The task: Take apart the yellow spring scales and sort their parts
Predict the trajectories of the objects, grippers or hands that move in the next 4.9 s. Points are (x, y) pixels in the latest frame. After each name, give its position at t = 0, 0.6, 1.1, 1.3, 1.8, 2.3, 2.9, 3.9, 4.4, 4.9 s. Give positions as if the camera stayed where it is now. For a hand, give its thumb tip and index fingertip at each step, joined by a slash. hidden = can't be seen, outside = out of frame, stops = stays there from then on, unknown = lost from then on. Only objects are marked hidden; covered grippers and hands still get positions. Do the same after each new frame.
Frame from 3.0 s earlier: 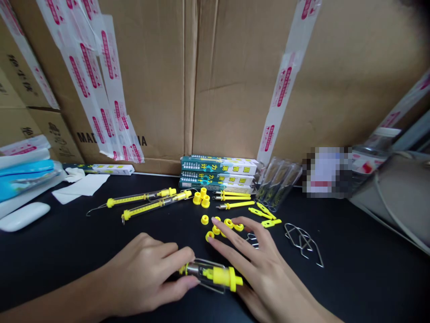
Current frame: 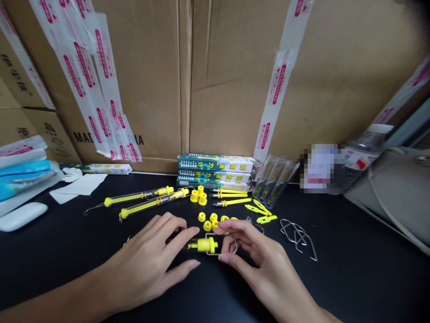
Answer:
clear spring scale tube with yellow rod: (176, 245) (205, 289) (228, 294) (215, 294) (222, 306) (223, 305) (228, 308) (225, 301) (228, 300) (229, 300)
U-shaped wire handle: (223, 244) (221, 232) (223, 234) (220, 233) (218, 243) (218, 243) (216, 246) (214, 239) stops
yellow cylindrical end cap: (206, 245) (216, 245) (224, 256) (218, 256) (219, 267) (220, 266) (221, 267) (216, 260) stops
left hand: (193, 252)/(201, 232) (225, 222)/(216, 237) (231, 319)/(213, 246) (227, 322)/(209, 247) outside/(225, 265) (234, 317)/(211, 267) (232, 316)/(198, 256) (234, 305)/(196, 254) (227, 297)/(198, 270) (230, 296)/(195, 259)
right hand: (223, 252)/(219, 229) (226, 230)/(224, 238) (228, 226)/(230, 252) (228, 227)/(232, 256) (224, 230)/(232, 265) (223, 229)/(236, 266) (221, 231)/(235, 267) (221, 245)/(223, 257) (225, 249)/(225, 266) (223, 245)/(218, 258)

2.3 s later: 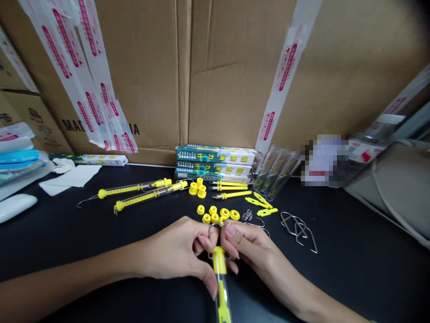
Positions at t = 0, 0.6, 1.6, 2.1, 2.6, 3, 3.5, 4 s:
clear spring scale tube with yellow rod: (222, 301) (227, 303) (224, 294) (226, 293) (228, 293) (221, 284) (241, 285) (219, 289)
U-shaped wire handle: (217, 237) (215, 239) (212, 232) (213, 234) (212, 234) (215, 224) (217, 228) (214, 224)
yellow cylindrical end cap: (219, 260) (220, 261) (214, 252) (216, 252) (216, 252) (213, 243) (221, 249) (215, 246)
left hand: (234, 313)/(209, 261) (231, 310)/(195, 249) (233, 300)/(194, 247) (226, 289)/(196, 263) (229, 289)/(193, 252) (224, 226)/(221, 231) (221, 220)/(220, 226) (226, 243)/(214, 222)
right hand: (222, 222)/(236, 259) (221, 225)/(234, 261) (219, 238)/(221, 249) (224, 241)/(223, 259) (222, 238)/(217, 251) (217, 227)/(212, 225) (221, 227)/(220, 238) (221, 231)/(222, 241)

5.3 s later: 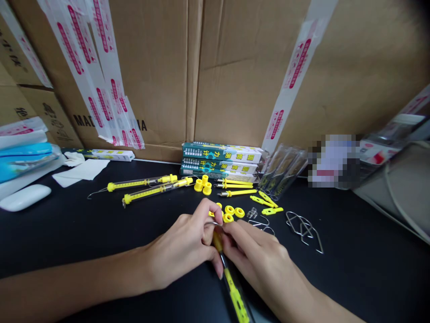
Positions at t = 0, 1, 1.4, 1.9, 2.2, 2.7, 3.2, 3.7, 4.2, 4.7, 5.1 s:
clear spring scale tube with yellow rod: (231, 284) (241, 262) (240, 250) (233, 245) (229, 246) (242, 257) (247, 263) (247, 248) (244, 252) (247, 251) (241, 263)
U-shaped wire handle: (214, 225) (211, 223) hidden hidden hidden hidden hidden (216, 219) (210, 220) (215, 221) (218, 208)
yellow cylindrical end cap: (218, 240) (221, 234) (226, 227) (222, 229) (220, 230) (221, 231) (224, 238) (228, 226) (223, 224) (228, 226) (223, 223)
left hand: (212, 256)/(220, 227) (224, 221)/(221, 226) (222, 218)/(227, 213) (224, 221)/(225, 242) (218, 210)/(212, 240) (218, 213)/(209, 241) (220, 219)/(209, 248) (223, 212)/(226, 233) (220, 212)/(216, 230) (218, 203)/(192, 204) (223, 204)/(220, 209)
right hand: (227, 234)/(225, 252) (237, 259)/(216, 236) (243, 255)/(224, 223) (240, 256)/(223, 224) (233, 255)/(217, 222) (232, 252)/(214, 223) (236, 258)/(214, 236) (239, 243)/(219, 220) (235, 245)/(217, 215) (231, 245)/(222, 226) (228, 244)/(220, 222)

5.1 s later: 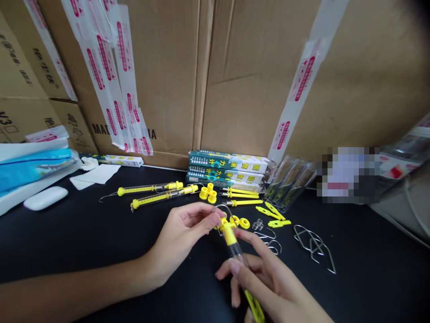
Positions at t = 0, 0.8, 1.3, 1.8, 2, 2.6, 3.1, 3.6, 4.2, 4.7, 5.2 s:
clear spring scale tube with yellow rod: (245, 276) (227, 286) (219, 291) (220, 295) (219, 295) (219, 287) (223, 289) (221, 289) stops
U-shaped wire handle: (222, 217) (215, 229) (219, 229) (219, 233) (218, 228) hidden (303, 234) (303, 242) (293, 243) (295, 245) (302, 247)
yellow cylindrical end cap: (228, 233) (223, 253) (219, 253) (221, 256) (219, 254) (220, 252) (223, 255) (221, 252) stops
bunch of metal wire handles: (314, 246) (314, 246) (314, 246) (314, 246) (314, 246) (314, 246) (314, 246) (316, 247) (303, 257) stops
left hand: (227, 214)/(225, 218) (231, 214)/(229, 231) (229, 215)/(220, 239) (226, 223)/(220, 243) (227, 219)/(221, 239) (232, 225)/(221, 221) (239, 267)/(230, 250) (226, 261)/(229, 252) (225, 259)/(229, 252) (226, 259)/(228, 253) (223, 256)/(229, 243)
right hand: (232, 255)/(225, 232) (224, 238)/(224, 248) (230, 242)/(226, 254) (230, 245)/(228, 262) (231, 240)/(225, 252) (257, 227)/(255, 224) (303, 240)/(305, 240) (302, 244)/(304, 227) (294, 251)/(293, 243) (297, 243)/(296, 241) (300, 244)/(298, 237)

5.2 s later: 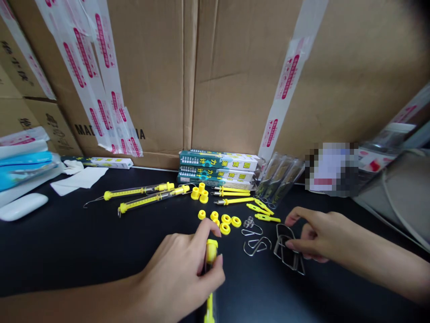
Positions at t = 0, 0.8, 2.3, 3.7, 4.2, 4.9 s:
clear spring scale tube with yellow rod: (210, 291) (207, 291) (194, 231) (202, 239) (201, 233) (212, 227)
yellow cylindrical end cap: (212, 250) (212, 249) (160, 197) (166, 216) (167, 208) (160, 198)
left hand: (214, 257)/(220, 243) (212, 258)/(221, 252) (172, 198)/(162, 190) (169, 197)/(174, 218) (166, 194)/(164, 221) (162, 187)/(161, 205)
right hand: (290, 239)/(287, 232) (274, 216)/(269, 204) (224, 275)/(217, 266) (226, 260)/(228, 279) (238, 246)/(236, 283) (234, 249)/(234, 267)

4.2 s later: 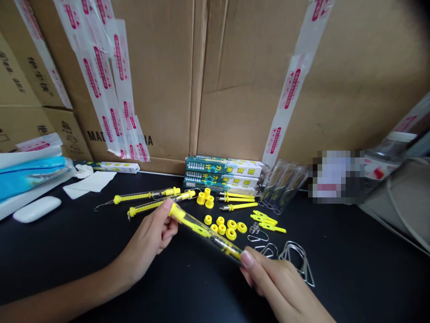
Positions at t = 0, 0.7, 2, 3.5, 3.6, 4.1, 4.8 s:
clear spring scale tube with yellow rod: (212, 237) (220, 232) (225, 228) (207, 259) (208, 258) (208, 259) (212, 260)
yellow cylindrical end cap: (177, 213) (169, 203) (188, 219) (192, 229) (193, 234) (195, 243) (199, 257)
left hand: (175, 199)/(173, 225) (171, 191)/(169, 209) (187, 223)/(189, 218) (194, 225)/(192, 222) (196, 234)/(194, 229) (201, 248)/(198, 242) (206, 268)/(202, 252)
right hand: (247, 251)/(244, 288) (243, 254)/(242, 272) (246, 248)/(243, 262) (233, 274)/(215, 247) (228, 271)/(210, 245) (226, 267)/(209, 259) (220, 270)/(214, 246)

